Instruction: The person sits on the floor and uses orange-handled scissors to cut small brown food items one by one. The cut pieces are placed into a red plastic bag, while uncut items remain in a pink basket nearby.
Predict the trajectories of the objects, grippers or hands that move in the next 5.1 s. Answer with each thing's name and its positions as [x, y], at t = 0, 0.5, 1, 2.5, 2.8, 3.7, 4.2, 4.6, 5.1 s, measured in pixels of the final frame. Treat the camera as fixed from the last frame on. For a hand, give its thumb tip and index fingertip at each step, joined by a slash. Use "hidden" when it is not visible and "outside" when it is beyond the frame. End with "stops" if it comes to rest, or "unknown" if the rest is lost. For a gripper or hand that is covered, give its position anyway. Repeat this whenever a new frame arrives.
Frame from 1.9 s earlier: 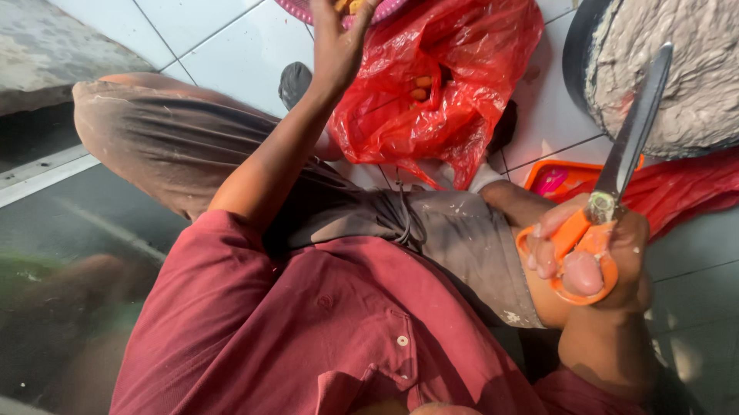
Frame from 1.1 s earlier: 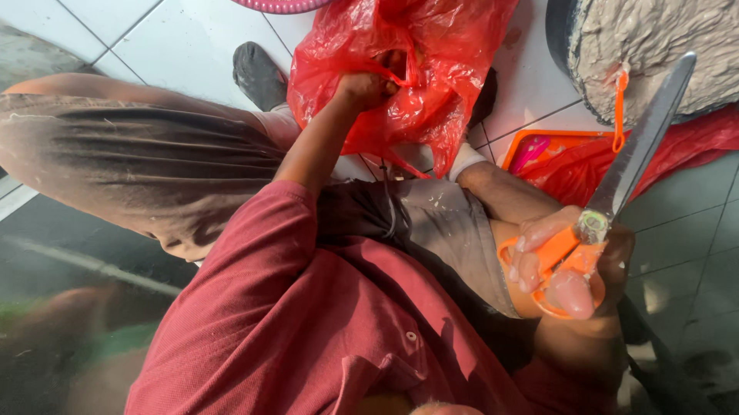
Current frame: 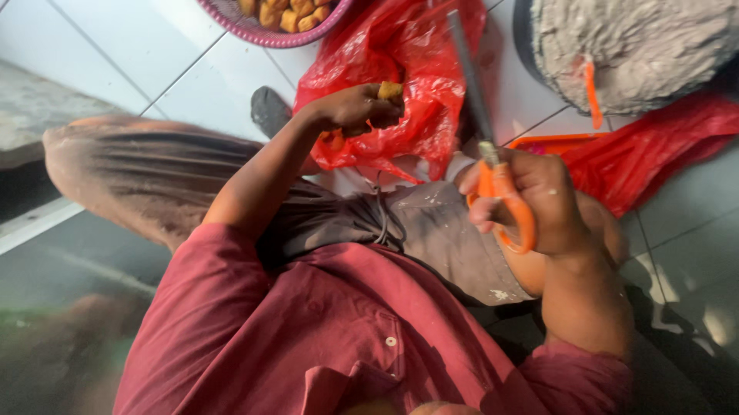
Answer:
orange-handled scissors: [491, 156] [533, 117] [534, 103] [531, 126] [486, 171] [465, 165] [475, 130] [455, 152] [459, 172]
fried tofu cube: [390, 91] [489, 118] [479, 129] hidden hidden hidden hidden hidden hidden
fried tofu cube: hidden hidden hidden [454, 47] outside hidden hidden hidden hidden
fried tofu cube: hidden hidden hidden hidden hidden [390, 5] [388, 41] hidden hidden
fried tofu cube: hidden hidden hidden hidden hidden hidden hidden [350, 19] [414, 80]
left hand: [400, 111]/[402, 115] [469, 154]/[483, 117] [462, 136]/[484, 115] [430, 46]/[458, 32] outside [376, 12]/outside [379, 47]/outside [331, 1]/outside [418, 94]/[429, 67]
right hand: [475, 203]/[472, 188] [494, 141]/[509, 128] [489, 140]/[500, 140] [524, 186]/[494, 163] [523, 228]/[452, 200] [499, 217]/[442, 196] [469, 181]/[464, 170] [470, 203]/[440, 189] [491, 225]/[439, 206]

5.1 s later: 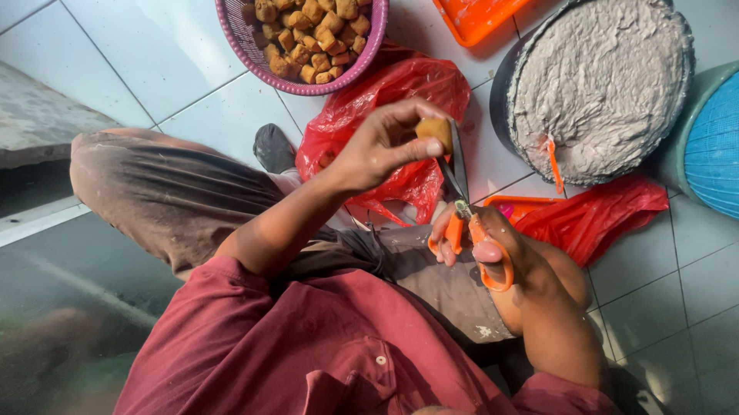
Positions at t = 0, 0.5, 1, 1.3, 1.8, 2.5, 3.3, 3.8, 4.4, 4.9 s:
orange-handled scissors: [463, 211] [492, 199] [491, 198] [487, 193] [476, 204] [469, 167] [465, 187] [461, 188] [465, 169] [469, 181]
fried tofu cube: hidden hidden hidden [364, 161] [449, 65] [389, 50] hidden hidden hidden hidden
fried tofu cube: hidden hidden hidden hidden [415, 60] [362, 67] [426, 65] [432, 91] [428, 93] hidden
left hand: [437, 145]/[446, 127] [369, 148]/[373, 147] [334, 190]/[330, 186] [364, 171]/[358, 165] [428, 63]/[450, 50] [375, 54]/[385, 52] [421, 70]/[436, 56] [423, 97]/[441, 84] [420, 100]/[430, 93] [367, 73]/[378, 74]
right hand: [492, 254]/[442, 240] [487, 249]/[470, 235] [488, 243]/[471, 231] [487, 226]/[472, 227] [497, 247]/[455, 225] [465, 204]/[460, 202] [489, 223]/[442, 215] [486, 229]/[443, 213] [468, 198]/[460, 206] [464, 217]/[459, 211]

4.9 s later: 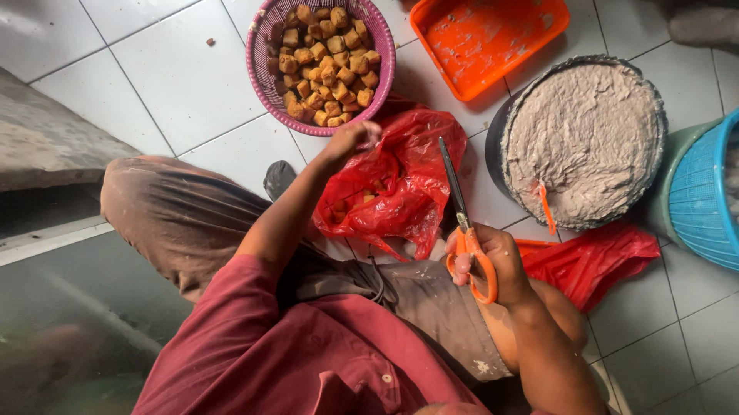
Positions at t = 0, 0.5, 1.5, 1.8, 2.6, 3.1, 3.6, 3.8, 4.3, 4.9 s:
orange-handled scissors: [463, 222] [461, 219] [466, 223] [470, 232] [473, 239] [467, 218] [462, 232] [459, 236] [462, 234] [482, 217]
fried tofu cube: hidden hidden [437, 127] [445, 122] [458, 183] hidden hidden hidden hidden hidden
fried tofu cube: hidden hidden hidden hidden hidden [393, 147] [432, 126] [431, 133] [438, 183] hidden
left hand: [372, 124]/[382, 125] [357, 211]/[356, 203] [426, 125]/[443, 125] [431, 123]/[450, 124] [448, 185]/[461, 179] [391, 112]/[419, 100] [428, 134]/[432, 82] [421, 134]/[432, 90] [441, 189]/[452, 140] [376, 197]/[383, 196]
right hand: [459, 256]/[454, 251] [455, 256]/[451, 248] [471, 261]/[451, 252] [502, 273]/[446, 256] [489, 281]/[451, 258] [467, 251]/[457, 249] [489, 273]/[442, 259] [484, 278]/[442, 262] [469, 265]/[448, 254] [477, 252]/[466, 246]

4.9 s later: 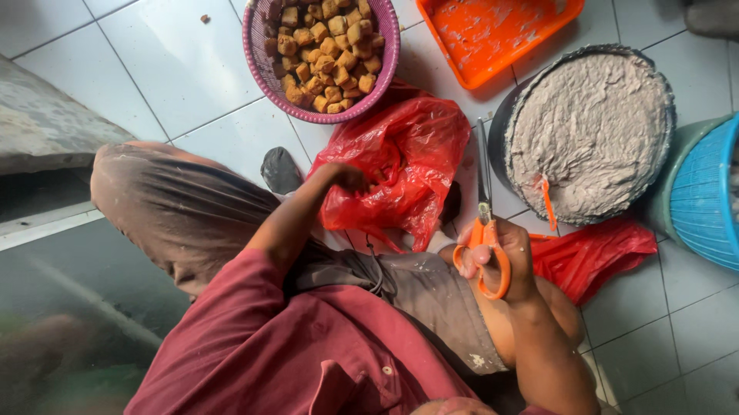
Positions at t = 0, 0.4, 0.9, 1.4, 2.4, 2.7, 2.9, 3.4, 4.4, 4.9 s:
orange-handled scissors: [485, 213] [475, 206] [471, 200] [480, 208] [486, 238] [468, 240] [464, 227] [473, 209] [457, 239] [489, 235]
fried tofu cube: hidden hidden hidden hidden [468, 164] [456, 175] [457, 184] [409, 124] hidden hidden
fried tofu cube: hidden hidden hidden hidden [431, 168] [425, 173] [426, 184] [428, 179] [432, 170] hidden
left hand: [376, 188]/[383, 186] [374, 187]/[385, 169] [373, 186]/[373, 180] [399, 186]/[387, 191] [459, 173]/[468, 163] [450, 176]/[450, 173] [452, 189]/[453, 180] [402, 118]/[420, 118] [431, 169]/[446, 167] unknown
right hand: [478, 250]/[467, 243] [468, 240]/[461, 235] [471, 234]/[460, 232] [473, 243]/[463, 236] [523, 287]/[449, 259] [467, 279]/[442, 259] [457, 253]/[449, 251] [469, 236]/[457, 241] [477, 268]/[434, 263] [479, 269]/[468, 265]

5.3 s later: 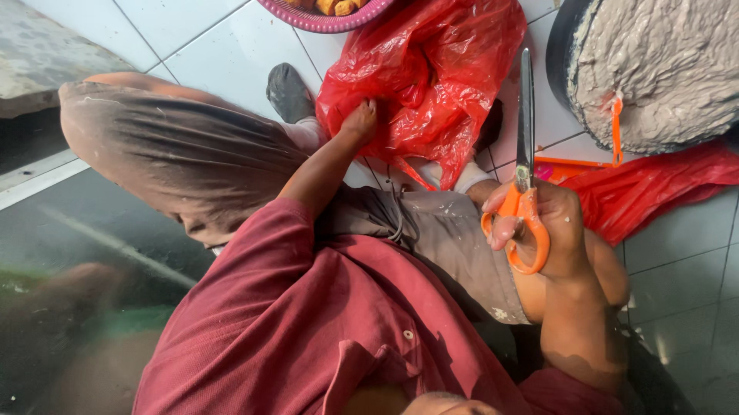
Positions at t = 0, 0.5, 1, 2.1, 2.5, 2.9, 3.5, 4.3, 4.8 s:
orange-handled scissors: [524, 178] [520, 156] [515, 143] [538, 181] [525, 185] [523, 164] [508, 177] [503, 157] [534, 166]
fried tofu cube: hidden hidden hidden [520, 16] [529, 102] hidden hidden hidden hidden
fried tofu cube: hidden hidden hidden hidden hidden outside [502, 56] [469, 52] hidden
left hand: [381, 111]/[388, 85] [425, 51]/[425, 40] [422, 123]/[409, 87] [504, 21]/[536, 12] [510, 101]/[525, 100] outside [484, 41]/[505, 2] [451, 38]/[463, 1] [405, 96]/[409, 102]
right hand: [516, 225]/[494, 207] [509, 196]/[496, 184] [505, 184]/[492, 177] [568, 239]/[488, 203] [536, 231]/[485, 201] [535, 215]/[494, 198] [531, 236]/[470, 199] [495, 195]/[489, 190] [506, 210]/[499, 198]

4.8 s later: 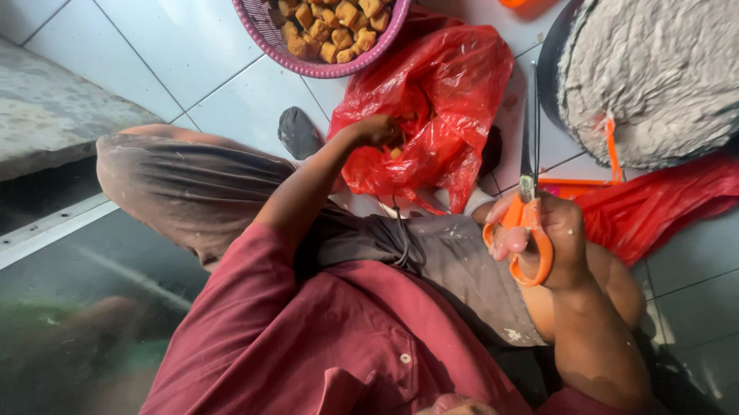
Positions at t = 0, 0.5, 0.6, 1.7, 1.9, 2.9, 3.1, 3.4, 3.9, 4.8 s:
orange-handled scissors: [528, 188] [531, 193] [534, 191] [533, 197] [519, 193] [522, 179] [506, 184] [503, 198] [507, 216] [504, 221]
fried tofu cube: hidden hidden hidden [486, 56] [499, 72] hidden hidden hidden hidden hidden
fried tofu cube: hidden hidden hidden hidden hidden [402, 44] [436, 33] [462, 59] [455, 81] [455, 124]
left hand: [405, 131]/[409, 136] [419, 123]/[420, 107] [421, 136]/[431, 116] [465, 53]/[479, 71] [466, 70]/[491, 85] [391, 18]/[411, 20] [425, 37]/[447, 25] [443, 64]/[474, 61] [443, 94]/[482, 89] [448, 126]/[485, 129]
right hand: [505, 231]/[498, 220] [516, 226]/[502, 218] [521, 222]/[504, 215] [563, 253]/[492, 220] [549, 247]/[483, 217] [520, 217]/[507, 213] [504, 225]/[491, 215] [524, 252]/[482, 226] [533, 272]/[479, 244] [527, 275]/[477, 245]

